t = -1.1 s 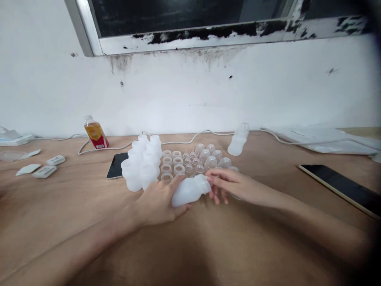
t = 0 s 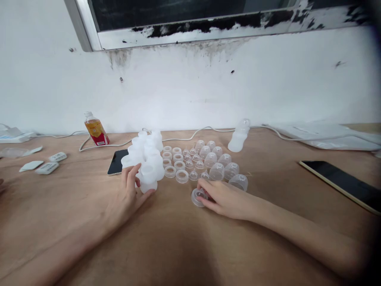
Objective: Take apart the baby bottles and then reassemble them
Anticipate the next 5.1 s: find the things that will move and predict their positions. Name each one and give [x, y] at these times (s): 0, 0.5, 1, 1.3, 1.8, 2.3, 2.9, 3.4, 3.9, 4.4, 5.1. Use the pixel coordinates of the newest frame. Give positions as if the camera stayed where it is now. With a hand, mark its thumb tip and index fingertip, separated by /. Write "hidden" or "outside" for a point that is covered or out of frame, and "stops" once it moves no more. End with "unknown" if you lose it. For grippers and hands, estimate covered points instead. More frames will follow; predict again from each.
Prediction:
translucent screw ring: [199, 197] [185, 190] [184, 187] [183, 185] stops
clear silicone nipple: [201, 194] [186, 188] [200, 188] [197, 181] stops
frosted white bottle body: [237, 141] [237, 141] [237, 141] [237, 141] [237, 141] [237, 141] [237, 141] [237, 141] [238, 140] [187, 149] [168, 196]
translucent screw ring: [241, 132] [241, 132] [241, 132] [241, 132] [241, 132] [241, 132] [241, 132] [233, 134] [221, 138] [202, 143] [180, 188]
clear dome cap: [244, 126] [244, 126] [244, 126] [244, 126] [244, 126] [244, 126] [244, 126] [244, 126] [233, 129] [211, 138] [238, 186]
left hand: [150, 187]/[140, 165] [186, 201]/[183, 178] [187, 191]/[184, 187] [187, 189]/[183, 186] [189, 197]/[182, 172] [149, 164]/[150, 153] [131, 155]/[134, 146] unknown
right hand: [200, 197]/[204, 196] [186, 187]/[185, 187] [200, 189]/[199, 186] [196, 184]/[196, 180] [183, 171]/[180, 171] [169, 167]/[167, 166] [168, 166]/[170, 162] [203, 124]/[200, 121] [234, 124]/[241, 120] [201, 127]/[201, 131] [235, 192]/[231, 169]

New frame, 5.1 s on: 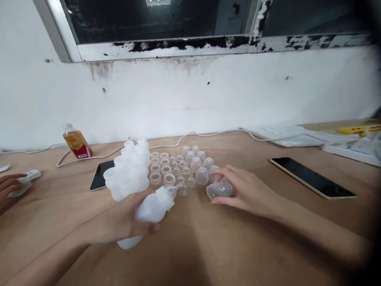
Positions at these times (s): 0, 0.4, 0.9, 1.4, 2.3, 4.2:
frosted white bottle body: [152, 208] [155, 203] [173, 189] [177, 187] [148, 244] [116, 194]
translucent screw ring: [166, 198] [167, 191] [184, 183] [190, 182] [181, 183] [168, 224]
clear silicone nipple: [176, 188] [175, 182] [191, 177] [189, 177] [185, 177] [170, 221]
clear dome cap: [219, 189] [207, 188] [200, 186] stops
left hand: [158, 224]/[166, 206] [165, 217]/[166, 195] [176, 202]/[176, 181] [184, 199]/[180, 183] [165, 241]/[174, 225] [110, 136]/[124, 140]
right hand: [217, 195]/[213, 173] [200, 195]/[198, 172] [191, 170]/[185, 169] [190, 191]/[178, 179] [190, 181]/[179, 177] [171, 222]/[167, 219]

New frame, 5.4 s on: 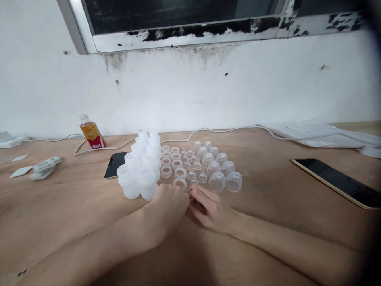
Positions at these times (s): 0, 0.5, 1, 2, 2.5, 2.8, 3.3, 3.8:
translucent screw ring: [189, 202] [176, 191] [165, 182] stops
clear silicone nipple: hidden [208, 194] [207, 189] [204, 187] [202, 188] [202, 188] [202, 186] [203, 182]
left hand: [176, 210]/[173, 212] [174, 217]/[173, 222] [179, 202]/[173, 203] [195, 185]/[198, 183] [194, 173]/[195, 170] [192, 167]/[193, 166] [191, 165]/[191, 164] [194, 179]/[197, 179]
right hand: [190, 204]/[188, 204] [203, 195]/[207, 192] [204, 192]/[204, 177] [207, 188]/[203, 185] [206, 169]/[207, 172] [206, 165]/[205, 167] [200, 180]/[203, 180] [201, 176]/[202, 177]

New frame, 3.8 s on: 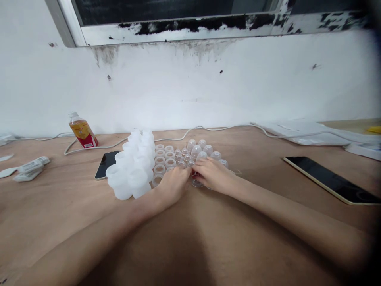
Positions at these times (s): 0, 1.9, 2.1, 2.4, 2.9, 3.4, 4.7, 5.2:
right hand: [194, 175]/[196, 176] [195, 143]/[189, 142] [194, 144]/[188, 143] [193, 144]/[188, 142] [200, 133]/[194, 129] [186, 214]/[177, 211] [197, 226]/[178, 202] [197, 225]/[178, 202]

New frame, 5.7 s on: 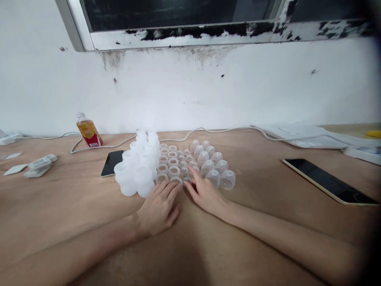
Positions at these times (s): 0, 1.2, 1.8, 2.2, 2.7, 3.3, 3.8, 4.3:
translucent screw ring: [176, 183] [177, 181] [178, 182] [179, 183] [180, 183] [182, 184] [182, 186] [186, 187]
clear silicone nipple: [188, 181] [188, 175] [193, 173] [193, 178] [188, 182] [185, 185] stops
left hand: [178, 206]/[185, 187] [181, 187]/[177, 174] [183, 188]/[177, 176] [184, 190]/[178, 177] [184, 193]/[178, 178] [184, 194]/[180, 179] [185, 194]/[181, 179] [183, 190]/[185, 180]
right hand: [187, 182]/[186, 167] [195, 186]/[186, 184] [195, 179]/[194, 179] [190, 182]/[194, 171] [185, 187]/[183, 176] [190, 186]/[181, 176] [187, 184]/[181, 172] [188, 184]/[180, 177]

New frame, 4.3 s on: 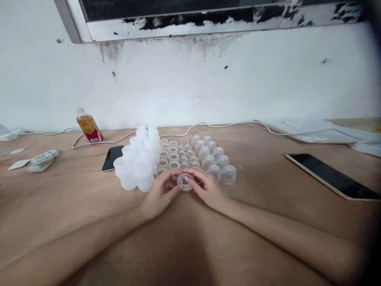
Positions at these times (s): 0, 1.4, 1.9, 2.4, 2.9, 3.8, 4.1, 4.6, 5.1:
clear silicone nipple: [185, 182] [182, 187] [182, 185] [181, 185] [181, 186] [180, 186] [180, 182] [181, 185] [186, 172]
left hand: [183, 185]/[184, 175] [182, 186]/[180, 184] [182, 186]/[177, 182] [184, 188]/[176, 184] [181, 190]/[178, 186] [179, 190]/[180, 185] [179, 185]/[178, 181] [180, 185]/[180, 182] [148, 176]/[144, 156]
right hand: [187, 178]/[180, 172] [185, 185]/[180, 186] [186, 185]/[180, 184] [186, 188]/[178, 184] [187, 189]/[179, 186] [186, 190]/[178, 184] [185, 184]/[179, 178] [185, 184]/[181, 184] [187, 182]/[179, 166]

